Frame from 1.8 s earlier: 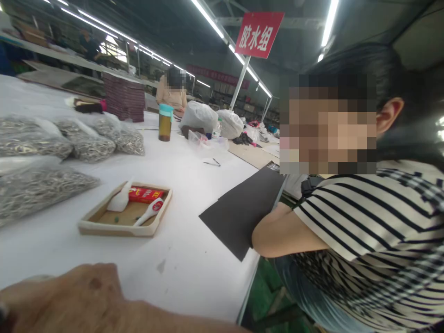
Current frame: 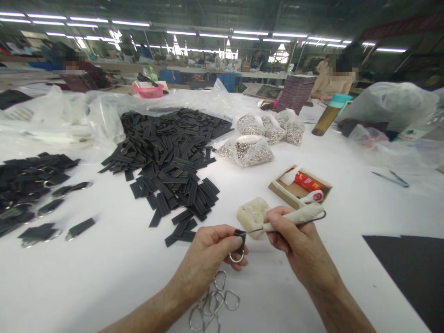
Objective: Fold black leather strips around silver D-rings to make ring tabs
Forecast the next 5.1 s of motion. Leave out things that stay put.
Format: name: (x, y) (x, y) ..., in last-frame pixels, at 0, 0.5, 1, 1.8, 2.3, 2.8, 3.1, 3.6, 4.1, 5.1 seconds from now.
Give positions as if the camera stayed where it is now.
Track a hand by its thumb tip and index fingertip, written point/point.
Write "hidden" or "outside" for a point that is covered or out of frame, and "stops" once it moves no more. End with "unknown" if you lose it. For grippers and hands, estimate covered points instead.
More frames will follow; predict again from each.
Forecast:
white-handled awl: (290, 219) (315, 216) (312, 218) (311, 237) (294, 243) (279, 248) (271, 250) (265, 252) (262, 242) (264, 254)
folded black tab with D-ring: (238, 245) (238, 250) (240, 243) (232, 258) (119, 264) hidden hidden hidden hidden hidden
left hand: (245, 237)/(250, 249) (245, 242)/(247, 258) (247, 238)/(250, 245) (241, 258)/(242, 255) (125, 262)/(127, 260) outside (148, 246)/(158, 240) (182, 242)/(190, 238) (224, 216)/(222, 193) (202, 173)/(197, 158)
right hand: (269, 213)/(268, 226) (294, 207)/(291, 218) (292, 207)/(284, 210) (283, 225)/(277, 213) unknown

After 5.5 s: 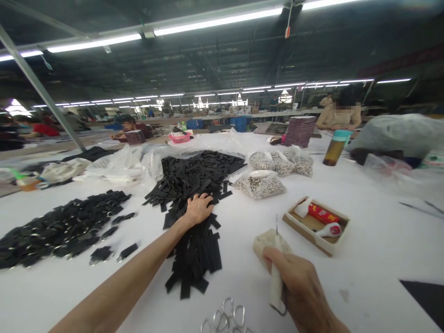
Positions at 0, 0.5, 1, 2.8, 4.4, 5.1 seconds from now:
white-handled awl: (277, 276) (277, 277) (273, 274) (270, 257) (280, 279) (276, 278)
pile of black leather strips: (194, 194) (193, 199) (192, 201) (192, 195) (195, 218) (193, 202)
left hand: (213, 205)/(213, 201) (209, 213)/(209, 209) (233, 194)/(231, 185) (228, 187)/(225, 185) (161, 323)/(180, 317) (211, 258)/(214, 261)
right hand: (272, 262)/(263, 257) (271, 262)/(262, 261) (273, 261)/(260, 257) (269, 258)/(259, 259) (262, 270)/(261, 259) (259, 271)/(261, 262)

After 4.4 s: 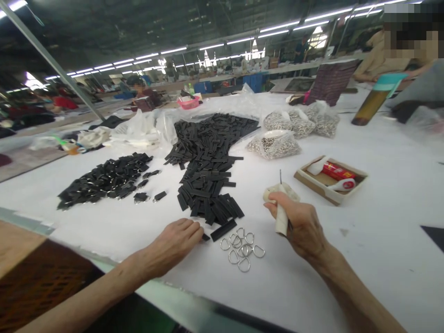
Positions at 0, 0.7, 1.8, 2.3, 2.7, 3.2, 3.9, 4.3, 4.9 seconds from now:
white-handled awl: (282, 213) (279, 212) (273, 234) (246, 260) (223, 255) (235, 228) (274, 190) (283, 191) (258, 209)
pile of black leather strips: (207, 166) (204, 157) (199, 158) stops
black leather strip: hidden hidden (241, 189) (237, 183) (239, 184) (238, 182) (252, 201) (256, 206) (247, 196)
silver D-ring: hidden hidden hidden hidden hidden hidden (257, 193) (260, 196) (247, 194)
left hand: (188, 238)/(201, 236) (223, 203)/(225, 205) (243, 186)/(245, 186) (238, 180)/(241, 180) (240, 181)/(241, 180) (238, 185)/(238, 180) (253, 205)/(259, 209) (257, 207)/(263, 206) (249, 200)/(251, 192)
right hand: (266, 206)/(266, 200) (264, 206)/(266, 202) (257, 225)/(256, 228) (244, 258)/(233, 263) (218, 258)/(212, 258) (220, 245)/(223, 249) (262, 188)/(266, 188) (265, 190)/(272, 191) (256, 205)/(244, 201)

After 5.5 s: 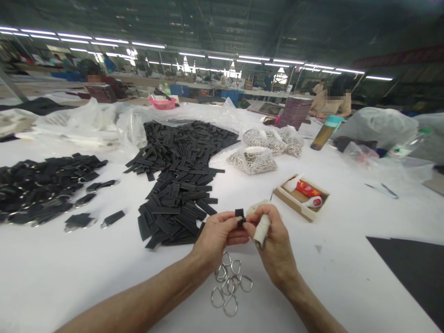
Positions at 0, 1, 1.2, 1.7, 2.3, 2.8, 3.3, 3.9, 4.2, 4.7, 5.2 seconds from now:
white-handled awl: (262, 228) (267, 218) (265, 224) (265, 225) (263, 227) (268, 224) (268, 223) (268, 223) (271, 221) (319, 207) (304, 207)
black leather strip: (240, 218) (246, 217) (247, 220) (248, 220) (247, 224) (246, 223) (247, 224) (247, 224) (245, 227) stops
left hand: (248, 217)/(247, 219) (251, 222)/(254, 223) (251, 224)/(256, 222) (249, 225)/(257, 225) (254, 232)/(262, 231) (252, 228)/(253, 236) (253, 229)/(255, 237) (254, 228)/(257, 234) (252, 226)/(253, 235) (253, 226)/(251, 234) (256, 229)/(253, 235)
right hand: (249, 223)/(255, 219) (251, 219)/(261, 212) (254, 219)/(258, 213) (255, 221)/(259, 217) (252, 227)/(257, 218) (254, 220)/(259, 218) (254, 226)/(262, 218) (253, 225)/(262, 217) (256, 218)/(265, 214) (305, 195)/(292, 203) (281, 204)/(285, 215)

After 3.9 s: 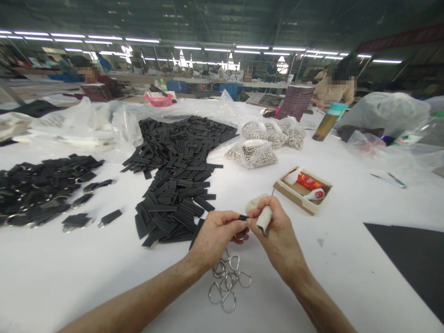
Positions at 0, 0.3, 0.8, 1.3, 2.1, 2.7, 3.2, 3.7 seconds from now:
white-handled awl: (264, 218) (268, 216) (318, 200) (302, 201) (290, 203) (299, 205) (292, 206) (290, 206)
right hand: (250, 221)/(259, 212) (252, 214)/(262, 209) (303, 188)/(290, 197) (279, 198)/(283, 210) (273, 202)/(276, 212) (275, 197)/(281, 210) (273, 198)/(278, 212) (269, 201)/(275, 214)

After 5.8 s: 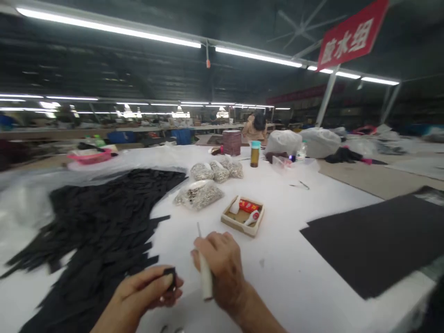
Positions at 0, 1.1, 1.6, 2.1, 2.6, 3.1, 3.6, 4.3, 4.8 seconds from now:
white-handled awl: (205, 268) (211, 283) (209, 288) (198, 306) outside outside outside (218, 327) outside
black leather strip: (142, 331) (142, 331) (142, 331) (153, 308) (163, 287) (185, 292) (192, 321) (201, 317) (195, 317)
silver D-ring: hidden hidden hidden hidden hidden hidden (200, 316) (201, 312) (189, 314)
right hand: (200, 248)/(200, 249) (192, 283)/(198, 263) (196, 276)/(189, 266) (186, 292)/(180, 290) outside outside (206, 312)/(211, 315) (208, 308)/(206, 312) (209, 306)/(209, 300)

